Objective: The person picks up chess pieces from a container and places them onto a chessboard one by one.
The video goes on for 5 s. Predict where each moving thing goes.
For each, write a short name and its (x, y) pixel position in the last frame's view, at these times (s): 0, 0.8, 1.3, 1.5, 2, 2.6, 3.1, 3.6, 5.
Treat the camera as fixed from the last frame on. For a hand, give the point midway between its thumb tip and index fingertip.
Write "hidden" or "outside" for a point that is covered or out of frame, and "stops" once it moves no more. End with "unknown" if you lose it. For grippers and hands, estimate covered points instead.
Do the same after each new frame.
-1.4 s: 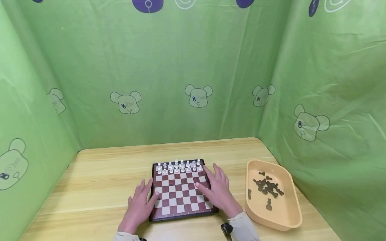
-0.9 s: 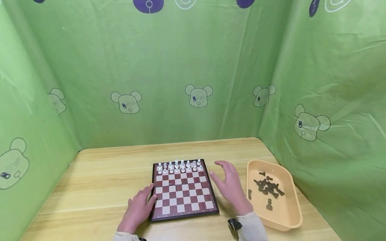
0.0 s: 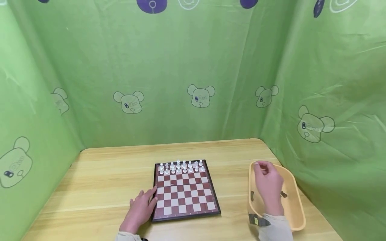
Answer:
black chess piece: (252, 195) hidden hidden hidden hidden (271, 168) (276, 159) (252, 154) (206, 155)
right hand: (264, 162) (267, 185) (264, 189) (266, 191) (267, 190) (280, 168) (285, 158) (264, 152) (216, 151)

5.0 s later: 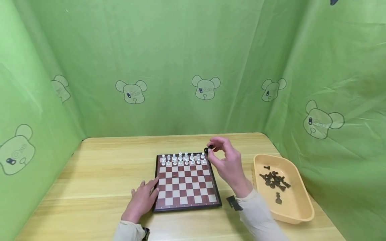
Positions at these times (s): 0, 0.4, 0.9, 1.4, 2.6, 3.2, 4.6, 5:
black chess piece: (209, 149) (203, 153) (192, 163) (179, 177) (175, 192) (176, 195) (176, 198) (176, 199)
right hand: (220, 145) (213, 149) (201, 160) (189, 173) (183, 188) (183, 192) (182, 196) (183, 195)

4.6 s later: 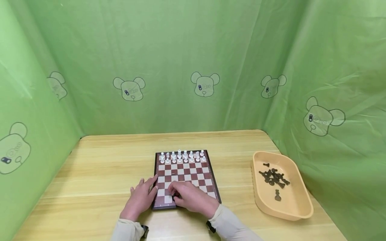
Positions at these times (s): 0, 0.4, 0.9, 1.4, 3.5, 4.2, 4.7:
right hand: (181, 194) (182, 193) (206, 172) (243, 155) (273, 171) (272, 170) (273, 172)

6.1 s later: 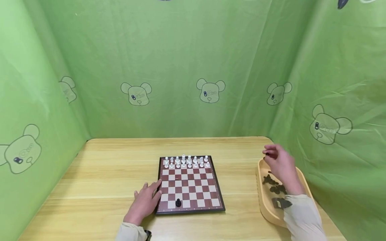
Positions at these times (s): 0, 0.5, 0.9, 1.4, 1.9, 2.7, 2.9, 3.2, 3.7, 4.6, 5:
black chess piece: (267, 155) (263, 145) (258, 141) (253, 141) (248, 144) (250, 145) (246, 146) (235, 149) (225, 153) (183, 180) (171, 188)
right hand: (273, 151) (272, 141) (268, 138) (265, 140) (261, 143) (264, 143) (260, 145) (248, 148) (235, 151) (192, 177) (178, 184)

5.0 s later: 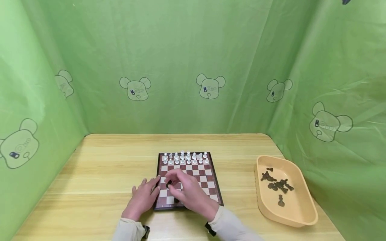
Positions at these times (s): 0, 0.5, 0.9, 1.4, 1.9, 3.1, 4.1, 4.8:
black chess piece: (169, 184) (163, 192) (162, 195) (163, 196) (162, 197) stops
right hand: (177, 180) (170, 187) (168, 190) (168, 192) (168, 193) (231, 177) (277, 189) (277, 197)

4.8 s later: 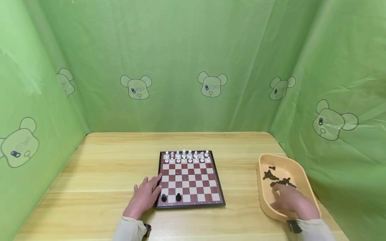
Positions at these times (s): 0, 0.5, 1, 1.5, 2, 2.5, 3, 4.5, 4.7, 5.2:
tall black chess piece: hidden hidden (281, 193) (281, 195) (277, 193) (271, 178) (259, 171) (238, 161) (234, 161) (227, 158)
right hand: (280, 196) (287, 199) (287, 195) (287, 192) (279, 191) (275, 176) (263, 168) (246, 159) (242, 158) (237, 156)

